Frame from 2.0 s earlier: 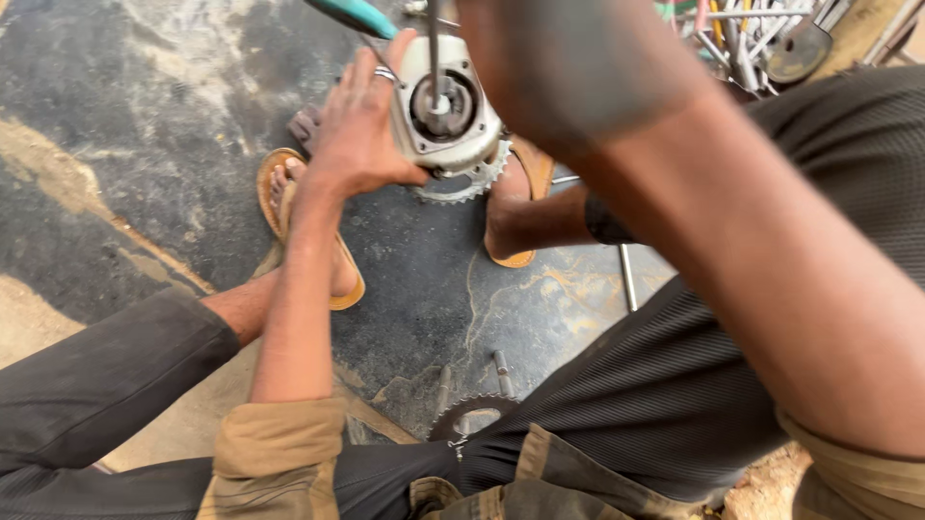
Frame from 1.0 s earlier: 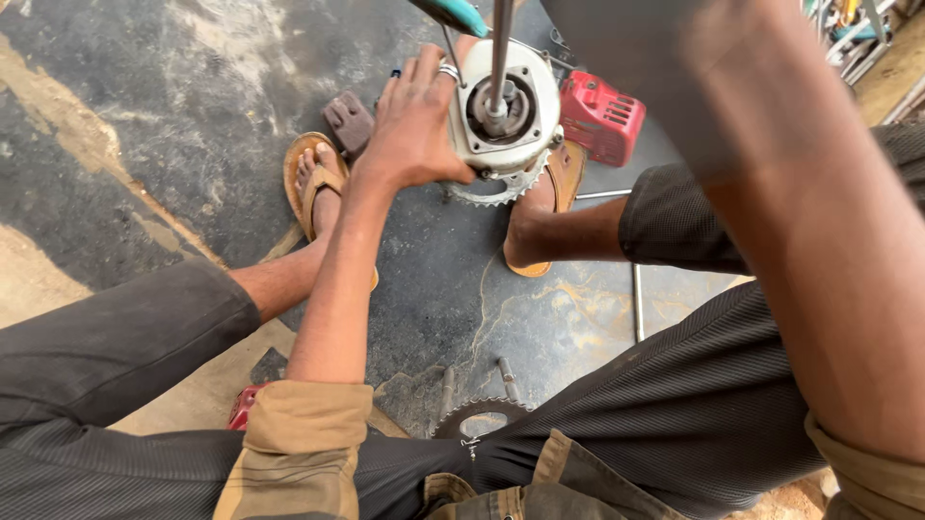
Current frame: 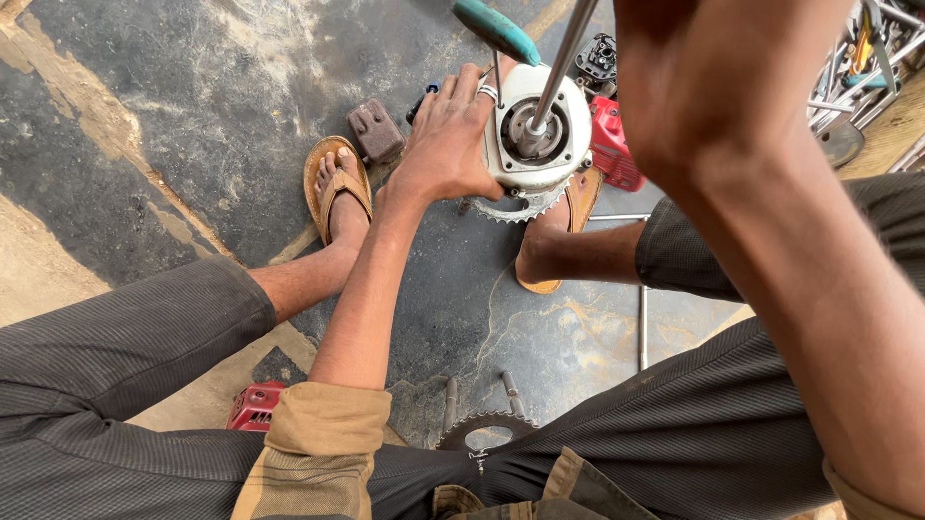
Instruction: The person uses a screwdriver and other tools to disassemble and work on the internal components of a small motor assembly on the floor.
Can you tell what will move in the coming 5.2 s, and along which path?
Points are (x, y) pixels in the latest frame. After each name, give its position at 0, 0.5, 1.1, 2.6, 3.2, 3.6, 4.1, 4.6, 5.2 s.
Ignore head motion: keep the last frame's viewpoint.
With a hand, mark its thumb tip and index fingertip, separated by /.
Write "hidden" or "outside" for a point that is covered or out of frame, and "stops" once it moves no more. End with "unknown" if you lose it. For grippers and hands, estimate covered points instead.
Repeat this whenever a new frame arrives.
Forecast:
T-handle socket wrench: (568, 51) (576, 75) (599, 74) (589, 39) (602, 32) (605, 29) (763, 59) (810, 161) (803, 206)
small motor with white housing: (522, 133) (524, 133) (523, 137) (517, 137) (520, 136) (518, 138) (488, 134) stops
left hand: (490, 197)/(487, 110) (492, 197)/(484, 115) (493, 201)/(491, 100) (498, 203)/(499, 64) (494, 203)/(496, 68) (493, 206)/(496, 70) (562, 176)/(505, 135) (553, 156)/(499, 134) (529, 137)/(518, 123)
right hand: (689, 12)/(693, 16) (686, 0)/(691, 2) outside outside outside outside (563, 162)/(564, 157) (515, 249)/(516, 249) (516, 254)/(516, 253)

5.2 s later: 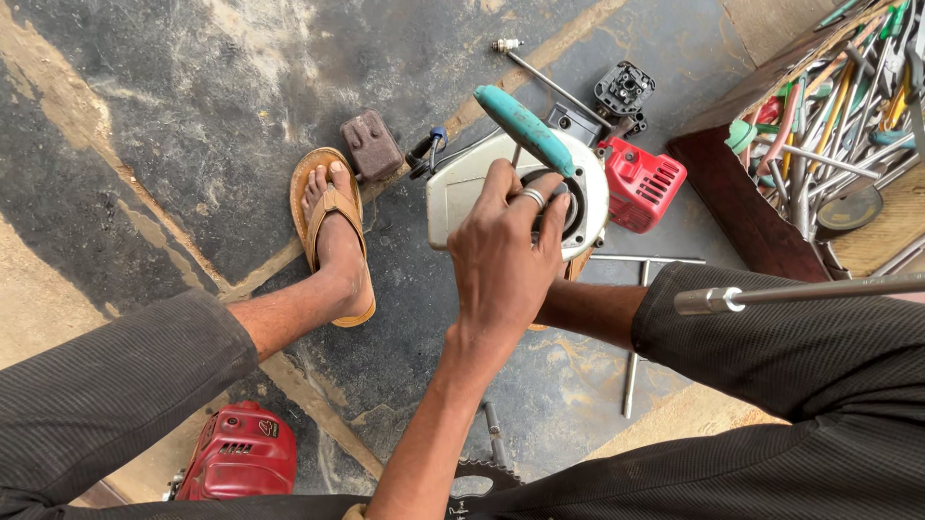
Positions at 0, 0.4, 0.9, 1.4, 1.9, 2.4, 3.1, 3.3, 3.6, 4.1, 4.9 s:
T-handle socket wrench: (824, 290) (841, 303) (715, 327) (622, 345) stops
left hand: (566, 203)/(555, 184) (584, 196)/(566, 183) (588, 193)/(553, 194) (585, 199)/(565, 172) (586, 204)/(548, 168) (577, 222)/(566, 200) (572, 223)/(562, 200) (567, 228)/(556, 198) (575, 233)/(559, 199) (576, 229)/(570, 200) (579, 228)/(567, 195)
right hand: (519, 285)/(519, 283) (522, 280)/(521, 278) (521, 279)/(520, 277) (575, 283)/(573, 279) (707, 210)/(688, 174) (576, 190)/(581, 170) (583, 189)/(592, 166) (586, 192)/(597, 151) (604, 183)/(600, 139) (582, 191)/(594, 158) (605, 192)/(600, 157)

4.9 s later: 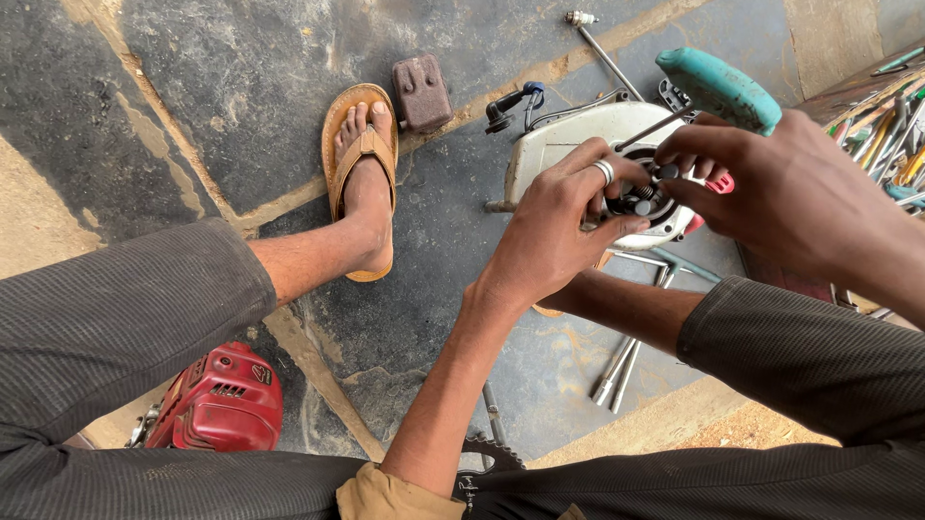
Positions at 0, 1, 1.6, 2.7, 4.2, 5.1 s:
round metal clutch with spring: (645, 189) (644, 190) (654, 186) (581, 138) (575, 155) (566, 162)
left hand: (648, 227)/(642, 191) (624, 213)/(601, 169) (648, 204)/(624, 151) (568, 150)/(573, 115) (563, 153)/(567, 117) (583, 168)/(572, 123)
right hand: (679, 194)/(676, 157) (679, 244)/(645, 162) (681, 232)/(639, 144) (674, 191)/(658, 154) (651, 216)/(634, 188) (656, 212)/(641, 193)

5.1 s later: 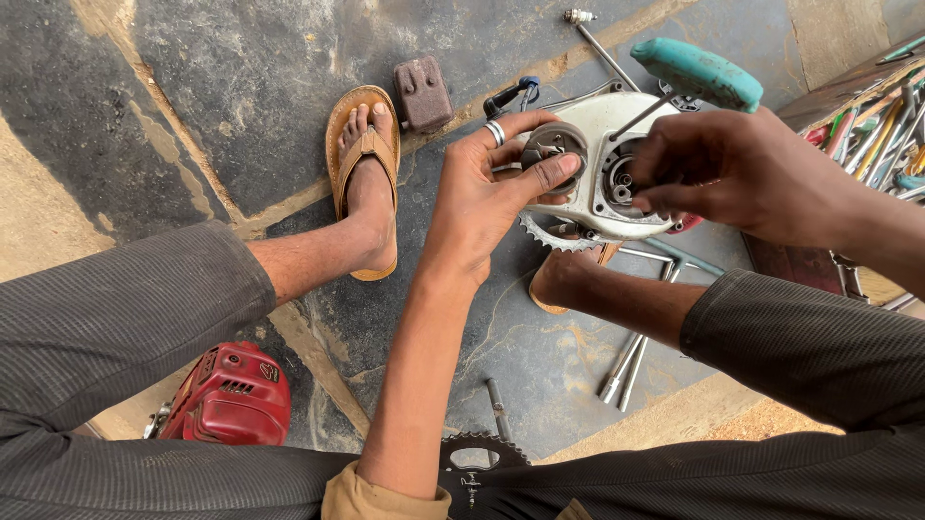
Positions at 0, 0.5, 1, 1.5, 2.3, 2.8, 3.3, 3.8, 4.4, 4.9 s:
teal T-handle screwdriver: (697, 74) (697, 74) (697, 74) (688, 85) (892, 155) (839, 282) (826, 289) (897, 187) (868, 162) (765, 248)
round metal clutch with spring: (554, 157) (675, 166) (802, 254) (692, 290) stops
left hand: (572, 164)/(561, 120) (668, 197)/(631, 122) (596, 200)/(582, 129) (628, 146)/(639, 111) (752, 227)/(757, 212) (754, 292)/(757, 273) (651, 210)/(622, 95) (642, 244)/(678, 124) (627, 254)/(681, 121) (623, 237)/(681, 110)
right hand: (648, 205)/(633, 188) (670, 148)/(619, 176) (808, 273)/(803, 254) (711, 290)/(717, 273) (743, 280)/(746, 258) (771, 260)/(753, 256) (813, 255)/(799, 264) (837, 193)/(807, 203) (809, 189)/(779, 181) (745, 268)/(750, 241)

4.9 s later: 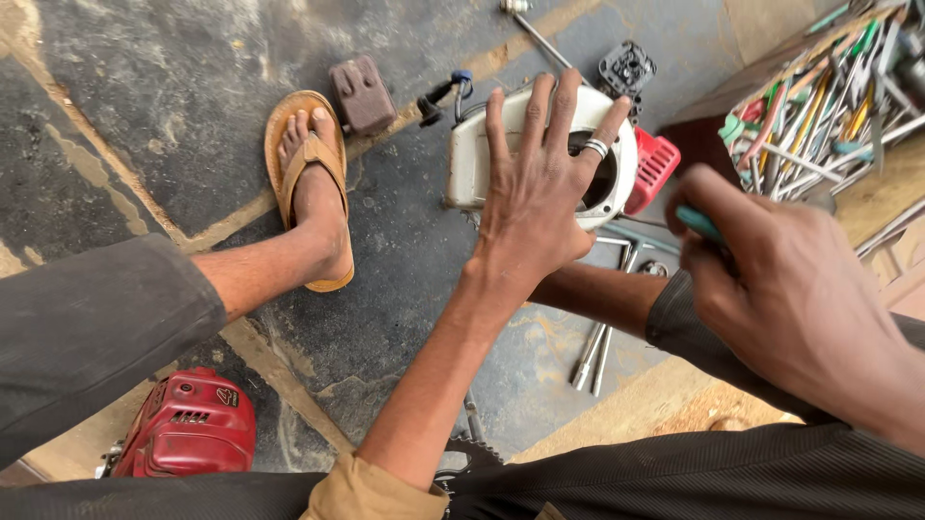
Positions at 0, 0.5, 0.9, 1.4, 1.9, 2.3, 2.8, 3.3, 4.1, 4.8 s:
teal T-handle screwdriver: (701, 224) (676, 207) (687, 218) (674, 241) (669, 281) (696, 243) (724, 205) (730, 214) (769, 204) (788, 106)
left hand: (585, 227)/(624, 97) (578, 237)/(619, 103) (581, 232)/(622, 106) (581, 238)/(627, 104) (563, 257)/(640, 135) (572, 245)/(653, 124) (658, 243)/(664, 242) (657, 231)/(681, 224) (675, 252)/(642, 224) (729, 124)/(746, 115)
right hand: (693, 246)/(694, 220) (666, 207)/(660, 190) (681, 227)/(674, 202) (688, 242)/(645, 228) (605, 304)/(622, 217) (707, 266)/(645, 196) (723, 265)/(712, 183) (776, 195)/(750, 181) (801, 145)/(773, 117) (769, 84)/(781, 92)

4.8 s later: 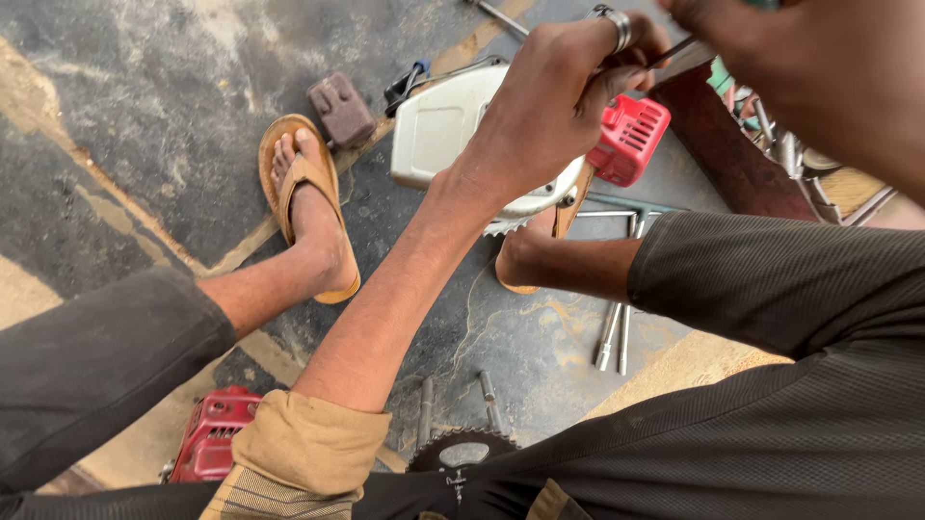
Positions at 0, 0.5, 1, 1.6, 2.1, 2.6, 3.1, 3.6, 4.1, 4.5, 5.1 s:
teal T-handle screwdriver: (708, 32) (733, 16) (728, 19) (630, 53) (631, 41) (661, 41) (694, 42) (599, 109) outside (677, 19) (673, 52)
small motor with white housing: (484, 137) (484, 137) (484, 137) (485, 125) (492, 116) (495, 109) (496, 111) (481, 128) (481, 126) (473, 139) (473, 139)
left hand: (644, 63)/(658, 50) (621, 60)/(637, 35) (620, 65)/(637, 40) (597, 186)/(549, 64) (603, 187)/(554, 68) (598, 187)/(551, 63) (598, 196)/(562, 77) (575, 193)/(552, 83) (588, 186)/(565, 78) (626, 92)/(639, 70) (628, 114)/(618, 102)
right hand: (679, 12)/(701, 18) (642, 3)/(652, 19) (659, 15)/(660, 37) (611, 10)/(646, 15) (635, 16)/outside (625, 67)/(604, 35) (632, 127)/(612, 70) (693, 112)/(602, 105) (687, 135)/(626, 96) (694, 75)/outside (666, 76)/(659, 25)

